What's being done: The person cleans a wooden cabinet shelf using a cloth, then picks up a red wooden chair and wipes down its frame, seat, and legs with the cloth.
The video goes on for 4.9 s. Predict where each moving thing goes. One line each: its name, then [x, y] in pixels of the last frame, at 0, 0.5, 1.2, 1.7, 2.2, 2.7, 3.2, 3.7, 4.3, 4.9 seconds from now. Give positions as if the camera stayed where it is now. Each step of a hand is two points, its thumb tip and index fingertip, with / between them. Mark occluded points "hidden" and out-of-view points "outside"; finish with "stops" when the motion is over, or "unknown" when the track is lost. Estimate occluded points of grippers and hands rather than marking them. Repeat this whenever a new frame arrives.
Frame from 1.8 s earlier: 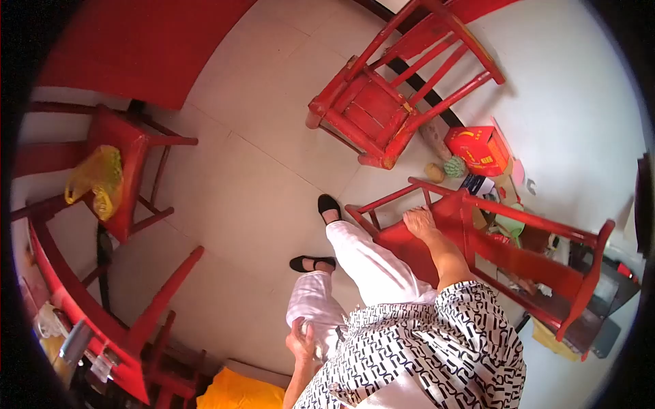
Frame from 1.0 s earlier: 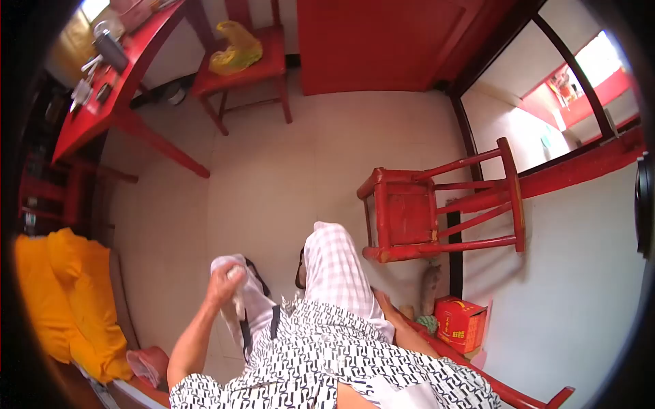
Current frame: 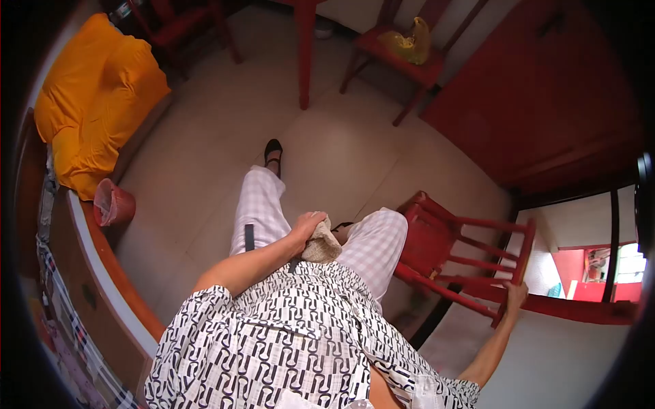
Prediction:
small red bamboo chair: [445, 251] [395, 168] [398, 165] [395, 167] [398, 170] [387, 152] [361, 163] [370, 162] [367, 165] [357, 156]
off-white cloth: [321, 240] [307, 221] [387, 133] [398, 130] [404, 129] [472, 109] [418, 166] [355, 182] [359, 191] [390, 194]
left hand: [324, 214]/[326, 218] [303, 194]/[306, 191] [406, 124]/[396, 108] [421, 113]/[404, 101] [430, 116]/[399, 82] [396, 151]/[393, 115] [337, 202]/[337, 176] [371, 197]/[371, 164] [370, 187]/[368, 156] [367, 175]/[350, 146]
right hand: [507, 283]/[513, 282] [442, 150]/[442, 134] [421, 139]/[414, 118] [430, 144]/[425, 113] [402, 139]/[423, 94] [471, 114]/[487, 103] [421, 170]/[426, 165] [356, 189]/[357, 181] [364, 206]/[364, 197] [389, 212]/[395, 198]

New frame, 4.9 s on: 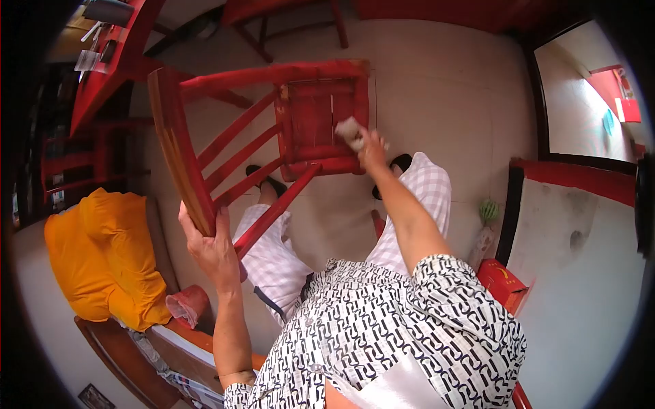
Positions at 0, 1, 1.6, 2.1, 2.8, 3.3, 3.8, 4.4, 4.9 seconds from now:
small red bamboo chair: [290, 128] [268, 154] [285, 167] [255, 181] [239, 187] [258, 182] [251, 183] [257, 154] [271, 138]
off-white cloth: [350, 133] [298, 189] [258, 101] [259, 92] [269, 233] [204, 210] [310, 151] [250, 127] [331, 84]
left hand: [223, 206]/[192, 197] [246, 210]/[207, 197] [272, 218]/[240, 196] [210, 175]/[192, 149] [172, 198]/[169, 190] [186, 196]/[174, 200] [187, 214]/[176, 216] [183, 223]/[173, 221] [192, 234]/[184, 234]
right hand: [365, 150]/[358, 133] [303, 198]/[294, 180] [244, 94]/[241, 89] [251, 87]/[238, 57] [273, 255]/[263, 227] [228, 241]/[213, 220] [310, 156]/[307, 146] [260, 125]/[254, 120] [330, 76]/[326, 68]

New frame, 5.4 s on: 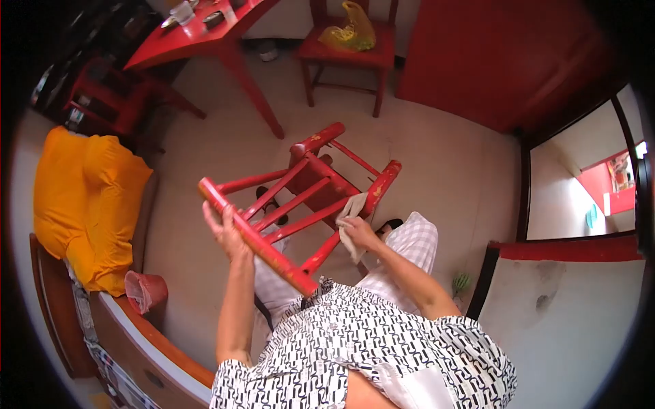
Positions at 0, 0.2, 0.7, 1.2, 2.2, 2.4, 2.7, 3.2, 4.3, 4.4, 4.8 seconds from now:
small red bamboo chair: [310, 192] [298, 204] [312, 217] [312, 219] [301, 219] [309, 220] [315, 222] [315, 208] [311, 218] stops
off-white cloth: [351, 220] [349, 241] [386, 207] [417, 173] [355, 136] [382, 134] [369, 128] [280, 163] [330, 173] [318, 180] [313, 176]
left hand: [229, 207]/[207, 202] [237, 199]/[213, 194] [271, 188]/[247, 164] [285, 197]/[269, 175] [285, 167]/[283, 169] [307, 205]/[292, 182] [302, 219]/[290, 196] [277, 206]/[261, 188] [266, 295]/[252, 269] [267, 290]/[253, 264] [275, 286]/[259, 261]
right hand: [348, 228]/[343, 217] [355, 230]/[346, 218] [385, 223]/[390, 190] [415, 175]/[418, 143] [362, 145]/[363, 126] [385, 138]/[390, 122] [374, 130]/[375, 115] [272, 217]/[275, 188] [312, 188]/[313, 169] [300, 197]/[300, 178] [306, 194]/[301, 179]

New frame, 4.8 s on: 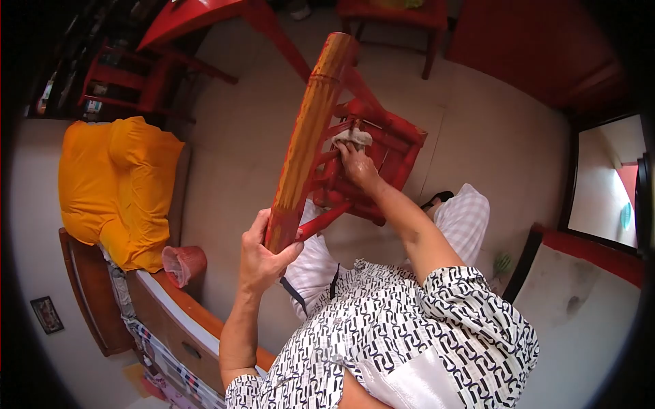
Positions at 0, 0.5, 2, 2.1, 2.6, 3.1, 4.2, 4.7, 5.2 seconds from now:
small red bamboo chair: [343, 164] [353, 153] [356, 152] [356, 150] [356, 149] [349, 148] [332, 186] [327, 194] [317, 189]
off-white cloth: [352, 139] [340, 162] [403, 128] [404, 137] [365, 205] [335, 172] [362, 140] [373, 163] [379, 160]
left hand: [301, 245]/[285, 216] [302, 237]/[289, 207] [277, 231]/[269, 205] [279, 230]/[270, 203] [279, 219]/[271, 192] [286, 197]/[280, 175] [273, 224]/[269, 197] [267, 250]/[255, 215] [277, 224]/[262, 190]
right hand: [346, 159]/[340, 143] [336, 176]/[327, 166] [418, 125]/[423, 115] [416, 137]/[421, 122] [367, 216]/[374, 201] [348, 187]/[341, 161] [367, 108]/[360, 90] [368, 155]/[362, 131] [378, 154]/[377, 137]

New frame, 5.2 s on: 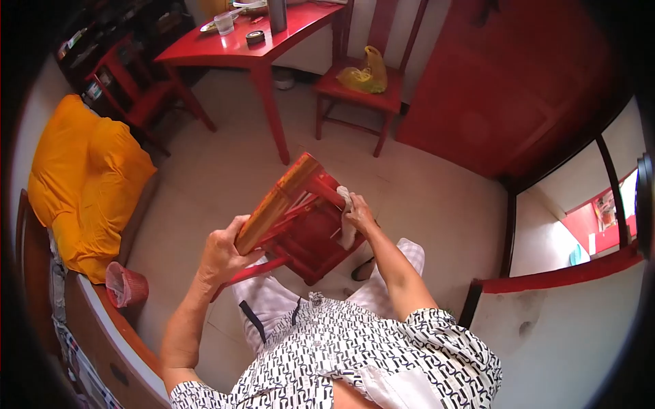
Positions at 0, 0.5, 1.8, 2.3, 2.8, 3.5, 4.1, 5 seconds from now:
small red bamboo chair: [305, 227] [301, 210] [321, 212] [310, 223] [305, 221] [302, 229] [302, 241] [302, 236]
off-white cloth: [346, 217] [318, 228] [371, 192] [344, 207] [332, 224] [337, 263] [330, 246] [358, 227]
left hand: [263, 253]/[254, 218] [281, 204]/[266, 185] [296, 197]/[297, 169] [254, 200]/[256, 167] [282, 165]/[266, 140] [215, 179]/[226, 183] [179, 212]/[200, 222] [158, 238]/[183, 241]
right hand: [346, 211]/[348, 196] [321, 220]/[315, 208] [365, 201]/[371, 186] [335, 210]/[344, 192] [329, 239]/[339, 219] [343, 256]/[342, 248] [325, 222]/[330, 216] [366, 228]/[367, 226]

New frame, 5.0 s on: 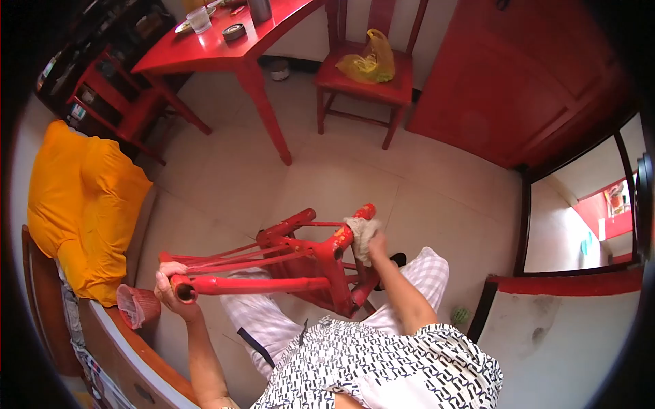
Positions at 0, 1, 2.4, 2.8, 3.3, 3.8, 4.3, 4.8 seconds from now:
small red bamboo chair: [302, 261] [296, 271] [332, 228] [347, 236] [342, 247] [333, 233] [328, 219] [333, 212]
off-white cloth: [361, 235] [389, 246] [349, 278] [350, 278] [368, 259] [377, 244] [378, 245] [370, 272]
left hand: [158, 277]/[183, 275] [158, 221]/[185, 224] [312, 257]/[296, 208] [340, 266]/[329, 235] [291, 200]/[283, 197] [298, 161]/[293, 163] [267, 146]/[265, 150] [268, 138]/[267, 144]
right hand: [370, 236]/[371, 233] [402, 242]/[401, 240] [349, 277]/[350, 269] [349, 279]/[352, 272] [364, 262]/[372, 245] [378, 243]/[389, 225] [379, 246]/[397, 234] [366, 270]/[383, 261]

